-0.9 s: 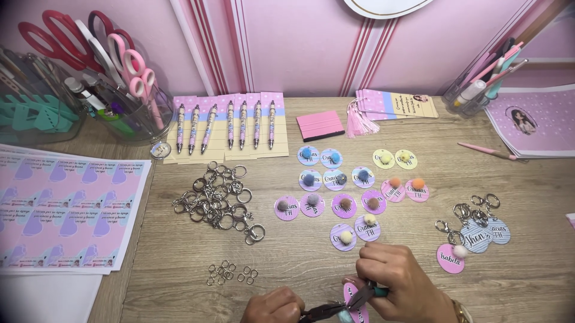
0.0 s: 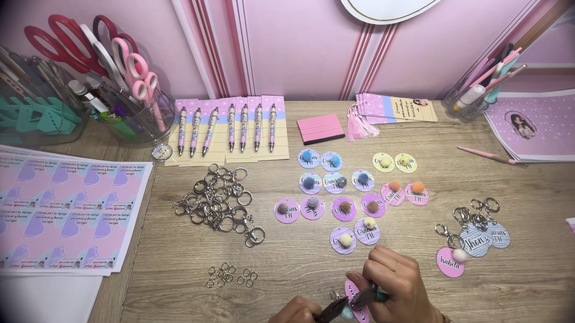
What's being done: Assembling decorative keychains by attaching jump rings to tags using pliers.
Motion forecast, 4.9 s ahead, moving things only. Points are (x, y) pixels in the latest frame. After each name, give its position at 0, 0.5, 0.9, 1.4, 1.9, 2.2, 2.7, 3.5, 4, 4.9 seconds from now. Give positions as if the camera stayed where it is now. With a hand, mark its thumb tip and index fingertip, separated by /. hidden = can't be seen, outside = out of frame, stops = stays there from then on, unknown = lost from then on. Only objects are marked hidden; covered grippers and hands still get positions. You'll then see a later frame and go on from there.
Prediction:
black pliers: (330, 311) (324, 315) (320, 314) (316, 306) (296, 285) (288, 285) (288, 285) (288, 285) (288, 285) (297, 285)
teal-handled pliers: (371, 295) (364, 302) (358, 307) (354, 297) (362, 285) (365, 291) (387, 295) (464, 249) (359, 289) (374, 288)
pink Yami keychain with mint pompom: (354, 302) (348, 307) (343, 311) (341, 300) (342, 284) (344, 292) (363, 301) (452, 258) (460, 262) (460, 262)
small silver jump ring: hidden hidden hidden hidden hidden hidden hidden hidden (318, 281) (345, 281)
left hand: (318, 308)/outside (305, 303)/outside (298, 302)/(306, 318) (303, 303)/outside (298, 292)/(287, 293) (337, 297)/(329, 264) (360, 291)/(352, 277) (261, 276)/(254, 275) (319, 283)/(308, 270) (316, 309)/(280, 285)
right hand: (350, 272)/(375, 286) (341, 284)/(365, 297) (337, 302)/(364, 306) (338, 298)/(361, 298) (338, 283)/(365, 295) (343, 288)/(370, 299) (372, 311)/(361, 276) (449, 247)/(449, 234) (347, 289)/(336, 272) (363, 286)/(373, 289)

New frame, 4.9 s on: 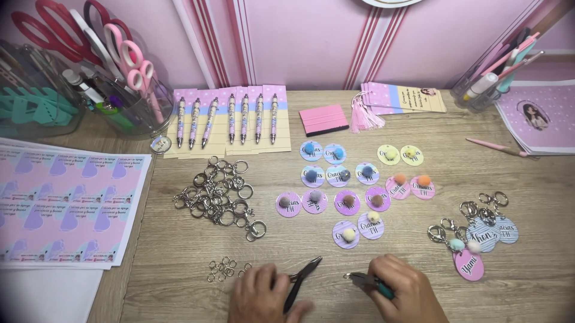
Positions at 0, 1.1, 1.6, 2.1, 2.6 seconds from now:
black pliers: (297, 281) (319, 296) (322, 300) (307, 280) hidden
teal-handled pliers: (376, 284) (363, 293) (363, 291) (400, 276) (386, 247)
small silver jump ring: (347, 276) (337, 280) (339, 284) (375, 263) (358, 233)
left hand: (317, 305)/(281, 281) (309, 305)/(301, 317) (316, 312)/(320, 319) (301, 292)/(292, 289) (352, 246)/(348, 234)
right hand: (365, 282)/(375, 285) (340, 290)/(368, 297) (357, 283)/(371, 292) (389, 273)/(403, 282) (375, 255)/(376, 244)

